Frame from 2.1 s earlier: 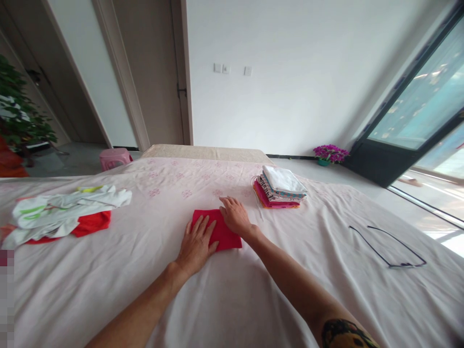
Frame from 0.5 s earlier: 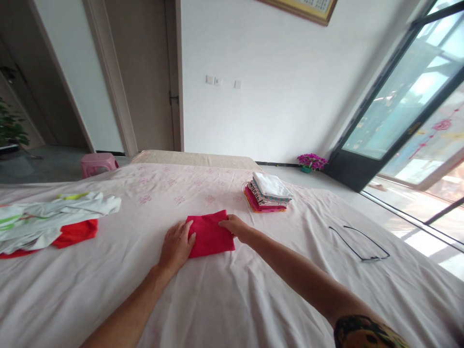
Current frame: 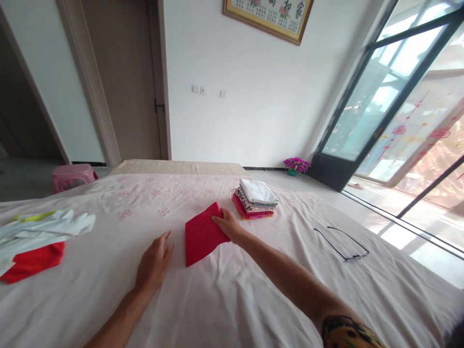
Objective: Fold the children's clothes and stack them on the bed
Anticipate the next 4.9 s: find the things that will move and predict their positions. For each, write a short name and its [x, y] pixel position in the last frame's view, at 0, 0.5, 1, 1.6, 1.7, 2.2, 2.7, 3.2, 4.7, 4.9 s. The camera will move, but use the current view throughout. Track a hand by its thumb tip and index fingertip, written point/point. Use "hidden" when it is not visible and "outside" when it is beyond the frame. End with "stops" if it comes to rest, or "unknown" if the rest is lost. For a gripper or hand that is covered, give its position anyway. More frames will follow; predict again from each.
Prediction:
pinkish-red folded garment: [204, 234] [254, 171] [259, 187] [257, 189] [257, 189] [256, 189] [260, 189] [259, 189] [261, 187] [261, 186]
left hand: [172, 243]/[171, 233] [172, 247]/[174, 236] [173, 248]/[176, 237] [174, 249]/[178, 238] stops
right hand: [213, 218]/[214, 217] [261, 163]/[261, 163] [266, 181]/[266, 183] [259, 178]/[258, 172] [252, 179]/[251, 177] [250, 178]/[248, 178] [273, 185]/[274, 189] [267, 190]/[271, 193] [258, 194]/[248, 184] [255, 191]/[248, 184]

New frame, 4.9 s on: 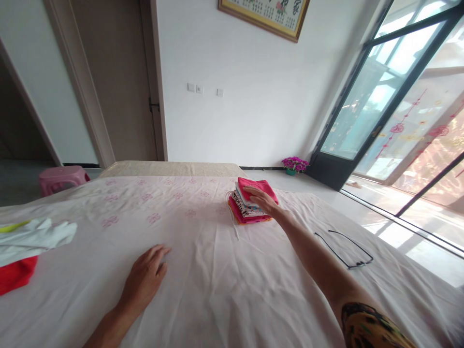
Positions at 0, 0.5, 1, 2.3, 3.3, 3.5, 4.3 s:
white printed top with orange trim: [32, 239] [32, 239] [32, 239] hidden [178, 240] [180, 243] [197, 250]
right hand: [252, 194]/[244, 187] [242, 190]/[241, 182] [246, 185]/[245, 179] [216, 244]/[211, 235] [216, 244]/[212, 235] [217, 243]/[212, 234] [220, 244]/[217, 249]

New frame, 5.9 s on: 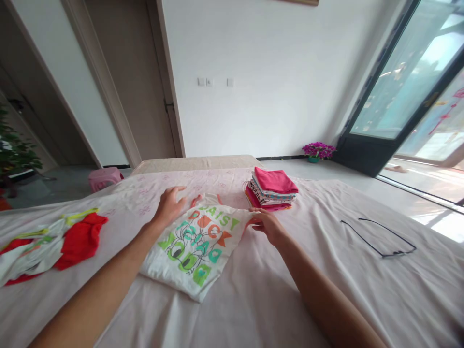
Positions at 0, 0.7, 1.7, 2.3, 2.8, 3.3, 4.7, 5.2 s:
white printed top with orange trim: [199, 245] [198, 248] [187, 221] [190, 209] [188, 212] [187, 211] [185, 209] [190, 221]
left hand: [185, 196]/[185, 188] [161, 243]/[159, 245] [127, 204]/[118, 203] [138, 237]/[141, 233] [135, 240]/[137, 235] [137, 240]/[138, 235] [141, 233]/[141, 231] [127, 260]/[132, 259]
right hand: [253, 215]/[250, 211] [239, 214]/[236, 210] [221, 171]/[224, 169] [240, 210]/[232, 205] [240, 212]/[236, 212] [231, 216]/[227, 218] [227, 204]/[224, 205] [244, 235]/[242, 241]

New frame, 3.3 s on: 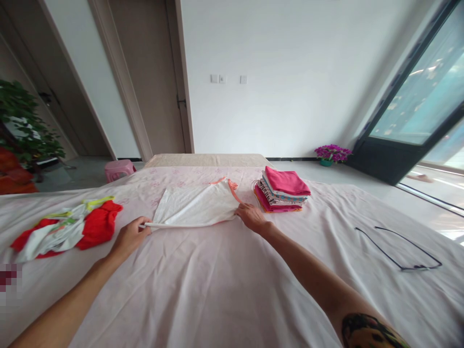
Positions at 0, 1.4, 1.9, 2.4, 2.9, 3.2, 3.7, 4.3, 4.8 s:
white printed top with orange trim: [196, 206] [194, 204] [199, 216] [199, 223] [205, 223] [198, 224] [201, 225] [194, 223] [199, 223]
left hand: [149, 229]/[150, 225] [153, 223]/[153, 221] [140, 247]/[144, 247] [162, 230]/[171, 228] [202, 209]/[201, 200] [178, 199]/[175, 195] [206, 202]/[205, 193] [156, 215]/[154, 206] [183, 238]/[184, 223]
right hand: [239, 214]/[235, 216] [236, 202]/[233, 203] [252, 234]/[250, 239] [242, 224]/[234, 223] [221, 226]/[221, 212] [220, 226]/[221, 211] [220, 226]/[222, 211] [228, 227]/[228, 213] [245, 227]/[245, 214]

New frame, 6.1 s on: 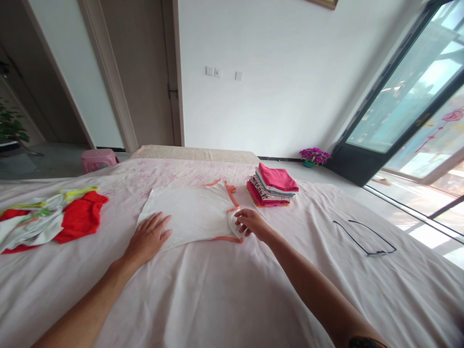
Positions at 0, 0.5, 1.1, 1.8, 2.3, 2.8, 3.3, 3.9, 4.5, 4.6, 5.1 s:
white printed top with orange trim: [190, 214] [189, 214] [187, 215] [186, 213] [190, 211] [191, 210] [192, 228] [198, 229] [200, 228] [200, 228] [194, 230]
left hand: [169, 230]/[169, 218] [169, 230]/[169, 218] [138, 251]/[148, 248] [143, 216]/[145, 212] [146, 214]/[145, 209] [136, 235]/[146, 234] [175, 241]/[180, 232] [169, 230]/[165, 215] [169, 229]/[166, 216] [169, 229]/[166, 216] [156, 211]/[159, 206]
right hand: [235, 220]/[235, 216] [245, 227]/[238, 227] [238, 232]/[232, 231] [233, 207]/[233, 210] [236, 206]/[237, 206] [241, 222]/[233, 224] [230, 232]/[222, 220] [235, 198]/[233, 198] [232, 196]/[228, 195] [231, 202]/[226, 202] [228, 201]/[225, 194]

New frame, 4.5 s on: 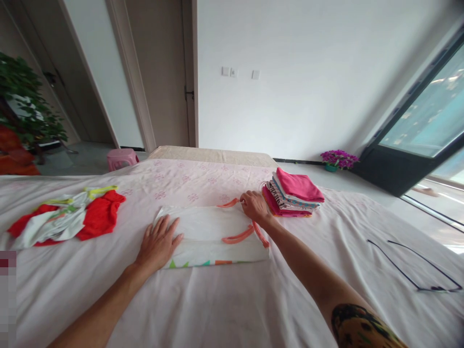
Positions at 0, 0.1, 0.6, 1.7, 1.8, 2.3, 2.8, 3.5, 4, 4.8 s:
white printed top with orange trim: [211, 236] [211, 236] [205, 237] [203, 243] [203, 244] [204, 243] [207, 245] [207, 243] [204, 244] [215, 245]
left hand: [180, 235]/[178, 220] [180, 235]/[178, 221] [168, 215]/[171, 210] [150, 233]/[154, 231] [149, 235]/[155, 233] [149, 233]/[157, 239] [194, 233]/[197, 238] [182, 249]/[187, 230] [160, 235]/[154, 222] [193, 229]/[188, 223]
right hand: [246, 204]/[241, 202] [245, 210]/[240, 209] [242, 209]/[239, 201] [253, 225]/[247, 227] [253, 228]/[248, 231] [261, 230]/[252, 233] [233, 238]/[232, 241] [240, 236]/[240, 220] [225, 253]/[224, 230] [227, 252]/[226, 231]

